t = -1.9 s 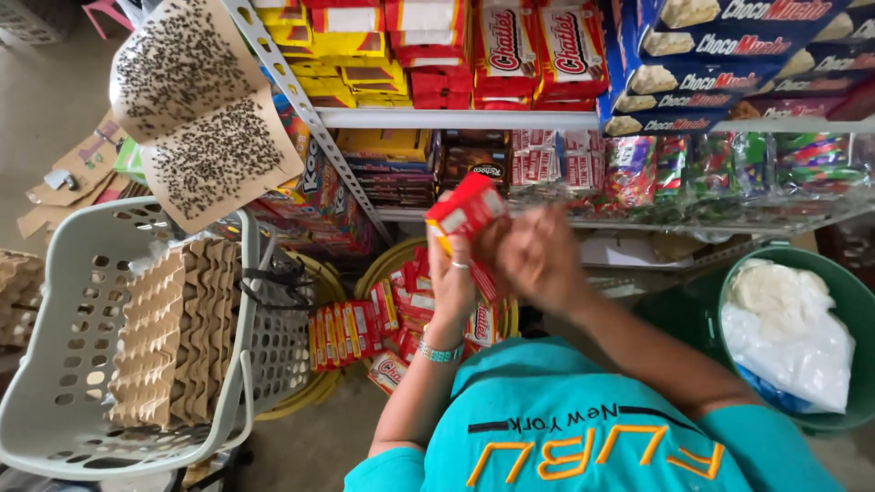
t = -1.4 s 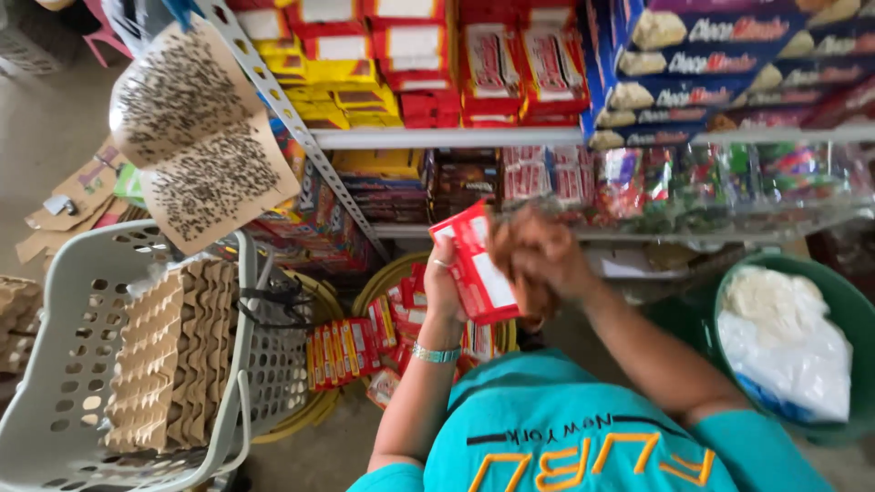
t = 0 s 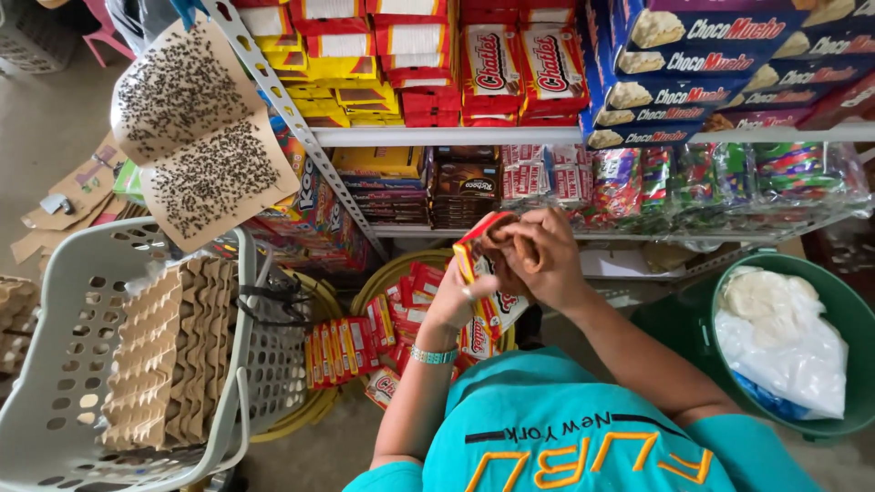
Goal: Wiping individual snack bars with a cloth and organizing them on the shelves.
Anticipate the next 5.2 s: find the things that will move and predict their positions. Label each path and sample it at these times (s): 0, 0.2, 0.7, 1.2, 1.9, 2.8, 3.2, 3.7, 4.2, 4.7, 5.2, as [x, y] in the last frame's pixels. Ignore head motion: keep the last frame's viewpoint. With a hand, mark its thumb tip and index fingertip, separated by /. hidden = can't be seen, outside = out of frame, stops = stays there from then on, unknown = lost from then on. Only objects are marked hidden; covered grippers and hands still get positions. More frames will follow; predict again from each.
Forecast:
brown-orange cloth: [514, 250] [523, 245] [498, 266] [496, 276] [525, 271] [542, 252] [530, 254] [522, 258] [508, 294] [513, 276] [514, 285]
red and white Chatlet snack pack: [484, 268] [484, 265] [480, 278] [491, 255] [492, 266] [501, 291] [462, 245] [462, 240] [462, 240] [486, 235] [484, 255]
left hand: [501, 272]/[494, 224] [510, 277]/[492, 221] [462, 246]/[477, 254] [467, 257]/[488, 260] [459, 235]/[478, 239] [513, 267]/[493, 230] [458, 209]/[424, 209] [427, 218]/[425, 237] [447, 213]/[402, 233] [468, 293]/[469, 232] [492, 276]/[462, 237]
right hand: [504, 245]/[504, 232] [521, 249]/[512, 238] [498, 261]/[488, 258] [490, 267]/[493, 265] [508, 265]/[515, 246] [522, 231]/[531, 219] [515, 257]/[528, 251] [516, 256]/[522, 252] [505, 287]/[505, 279] [486, 267]/[495, 249] [513, 266]/[517, 262]

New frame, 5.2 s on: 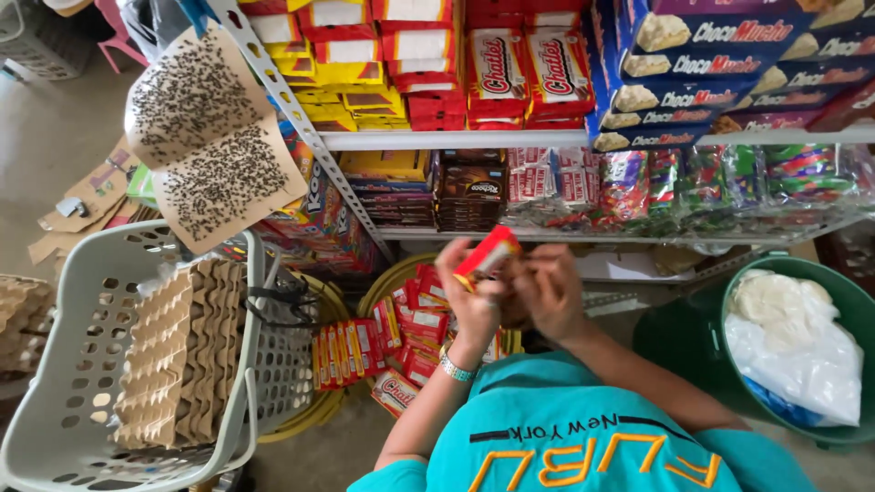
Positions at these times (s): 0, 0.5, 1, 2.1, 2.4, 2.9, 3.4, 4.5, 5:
brown-orange cloth: [517, 290] [527, 332] [544, 293] [577, 287] [545, 303] [549, 284] [560, 256] [567, 239] [570, 198]
red and white Chatlet snack pack: [487, 260] [471, 261] [486, 271] [494, 254] [493, 248] [492, 245] [477, 226] [556, 95] [557, 90]
left hand: [495, 281]/[465, 242] [437, 228]/[440, 226] [473, 231]/[469, 232] [458, 227]/[461, 235] [459, 223]/[456, 233] [458, 219]/[442, 236] [424, 233]/[424, 225] [558, 156]/[540, 145] [555, 149]/[505, 120]
right hand: [516, 271]/[520, 267] [507, 273]/[503, 263] [519, 292]/[524, 281] [565, 286]/[562, 286] [555, 273]/[553, 274] [549, 257]/[545, 258] [548, 257]/[546, 253] [556, 245]/[586, 163] [569, 206]/[592, 155]

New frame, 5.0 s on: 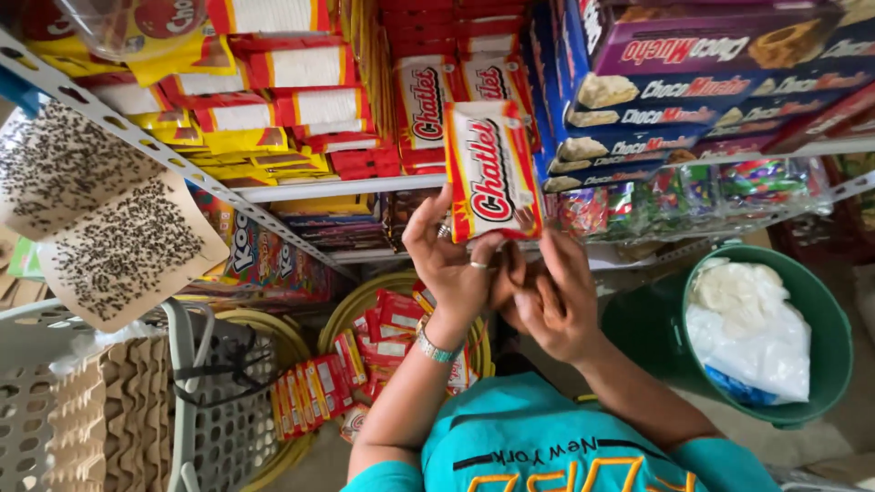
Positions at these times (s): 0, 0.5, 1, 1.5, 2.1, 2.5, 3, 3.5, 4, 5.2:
brown-orange cloth: [520, 283] [503, 277] [466, 231] [456, 208] [448, 202] [468, 283] [482, 343] [444, 337] [375, 381] [419, 353]
red and white Chatlet snack pack: [492, 169] [458, 155] [417, 113] [411, 103] [423, 113] stops
red and white Chatlet snack pack: hidden hidden hidden hidden hidden hidden hidden [341, 348] [382, 323] [417, 371]
left hand: [498, 234]/[437, 201] [457, 217]/[431, 199] [420, 167]/[398, 161] [414, 150]/[394, 145] [406, 150]/[389, 146] [302, 318]/[286, 315] [372, 375]/[348, 377] [335, 382]/[328, 359] [339, 373]/[371, 332] [431, 392]/[414, 355]
right hand: [520, 289]/[540, 236] [506, 281]/[534, 219] [463, 223]/[470, 179] [449, 201]/[457, 155] [444, 196]/[451, 151] [472, 265]/[474, 231] [466, 323]/[462, 296] [425, 312]/[427, 312] [378, 394]/[344, 372] [417, 353]/[408, 346]

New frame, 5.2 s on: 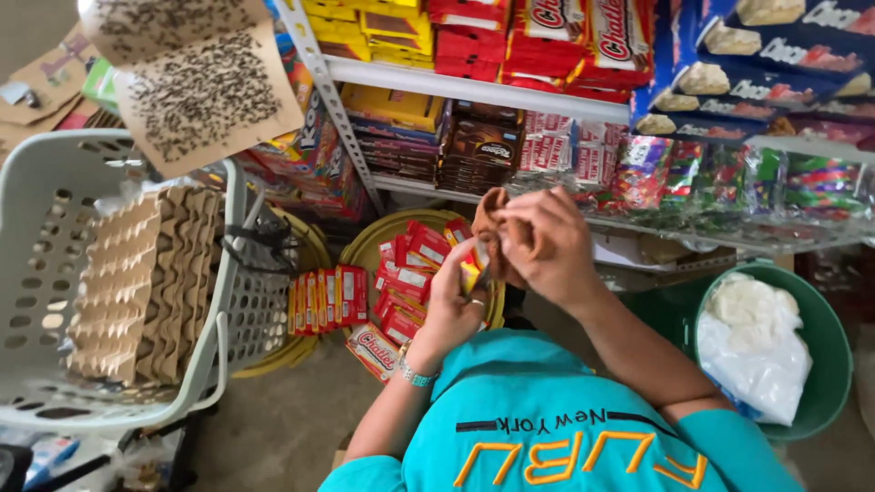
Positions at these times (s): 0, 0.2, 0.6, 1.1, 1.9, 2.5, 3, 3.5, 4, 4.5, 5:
brown-orange cloth: [503, 232] [487, 266] [506, 250] [496, 293] [507, 304] [513, 284] [477, 297] [493, 296] [505, 284] [555, 248] [553, 251]
red and white Chatlet snack pack: [474, 268] [494, 246] [489, 245] [487, 224] [458, 254] [479, 257] [476, 230] [465, 223] [475, 218] [502, 280] [496, 267]
left hand: [480, 293]/[479, 249] [501, 283]/[492, 234] [494, 286]/[488, 223] [462, 235]/[446, 200] [420, 204]/[449, 222] [468, 218]/[461, 215] [428, 212]/[479, 213] [458, 251]/[441, 194] [478, 253]/[441, 202] [476, 259]/[474, 219] [479, 252]/[474, 216]
right hand: [499, 234]/[495, 223] [485, 268]/[480, 258] [502, 248]/[513, 241] [489, 292]/[491, 278] [495, 300]/[497, 291] [513, 271]/[517, 255] [469, 282]/[473, 276] [484, 277]/[488, 270] [500, 267]/[504, 257] [535, 240]/[544, 227] [534, 238]/[547, 234]

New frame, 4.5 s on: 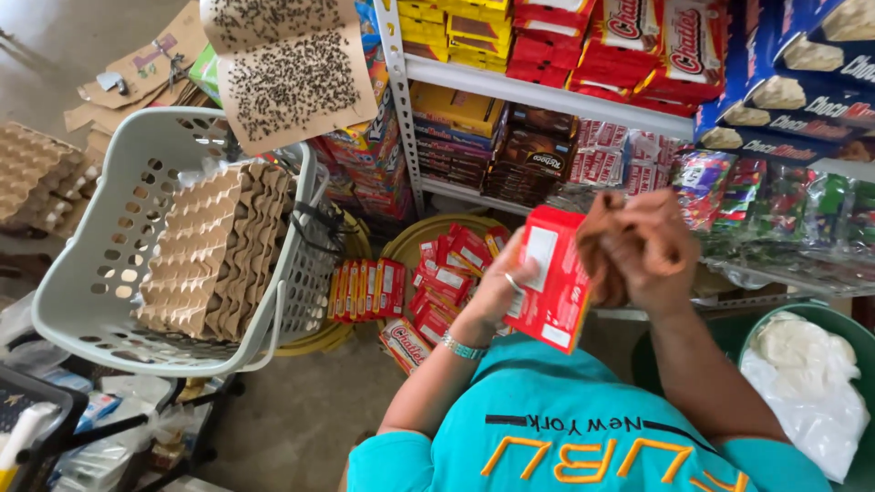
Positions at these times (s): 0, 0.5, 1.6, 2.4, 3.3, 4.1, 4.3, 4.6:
brown-orange cloth: [615, 247] [611, 252] [554, 274] [564, 274] [604, 265] [596, 308] [611, 282] [603, 321]
red and white Chatlet snack pack: [552, 277] [547, 265] [508, 226] [570, 234] [532, 264] [545, 262] [542, 267] [551, 270]
left hand: [531, 253]/[530, 218] [533, 247]/[530, 214] [480, 222]/[480, 222] [569, 264]/[549, 231] [545, 272]/[571, 271] [565, 277]/[573, 281] [561, 277]/[572, 278] [560, 284]/[575, 290]
right hand: [596, 237]/[606, 226] [594, 237]/[607, 235] [549, 293]/[546, 260] [557, 273]/[551, 259] [611, 264]/[586, 265] [582, 322]/[575, 301] [605, 297]/[597, 280] [591, 327]/[582, 312]

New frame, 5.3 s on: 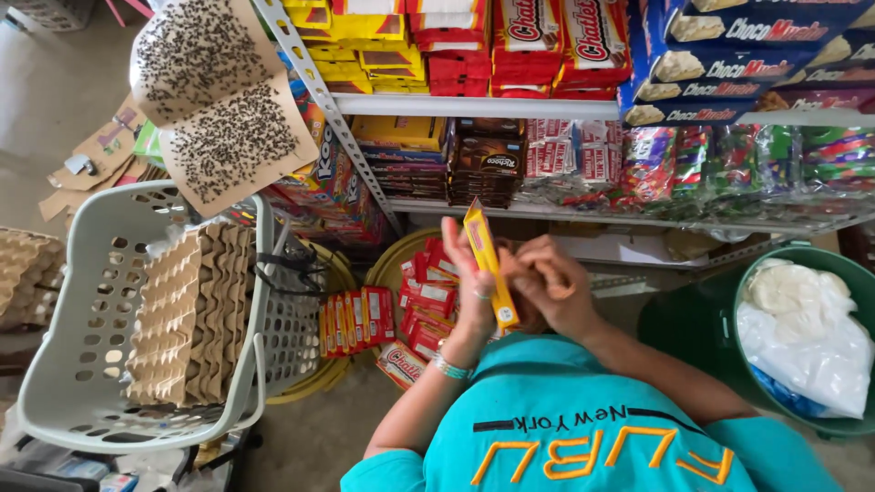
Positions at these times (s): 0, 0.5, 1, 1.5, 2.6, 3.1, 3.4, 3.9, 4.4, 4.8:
brown-orange cloth: [533, 284] [518, 272] [511, 274] [554, 281] [608, 275] [613, 209] [620, 180] [609, 152] [597, 129] [594, 116]
red and white Chatlet snack pack: [489, 267] [440, 249] [438, 251] [444, 234] [608, 148] [616, 73] [626, 43] [617, 18] outside outside
left hand: [512, 258]/[445, 224] [400, 242]/[425, 217] [397, 254]/[417, 220] [392, 229]/[428, 197] [593, 231]/[558, 186] [586, 158]/[567, 132] [598, 131]/[581, 107] [591, 98]/[579, 76] [593, 56]/[580, 45] [581, 49]/[581, 31]
right hand: [516, 273]/[521, 262] [511, 272]/[507, 271] [507, 293]/[495, 276] [535, 276]/[541, 244] [600, 251]/[626, 216] [609, 188]/[642, 147] [620, 159]/[655, 118] [611, 133]/[644, 93] [586, 125]/[621, 77] [582, 116]/[625, 55]

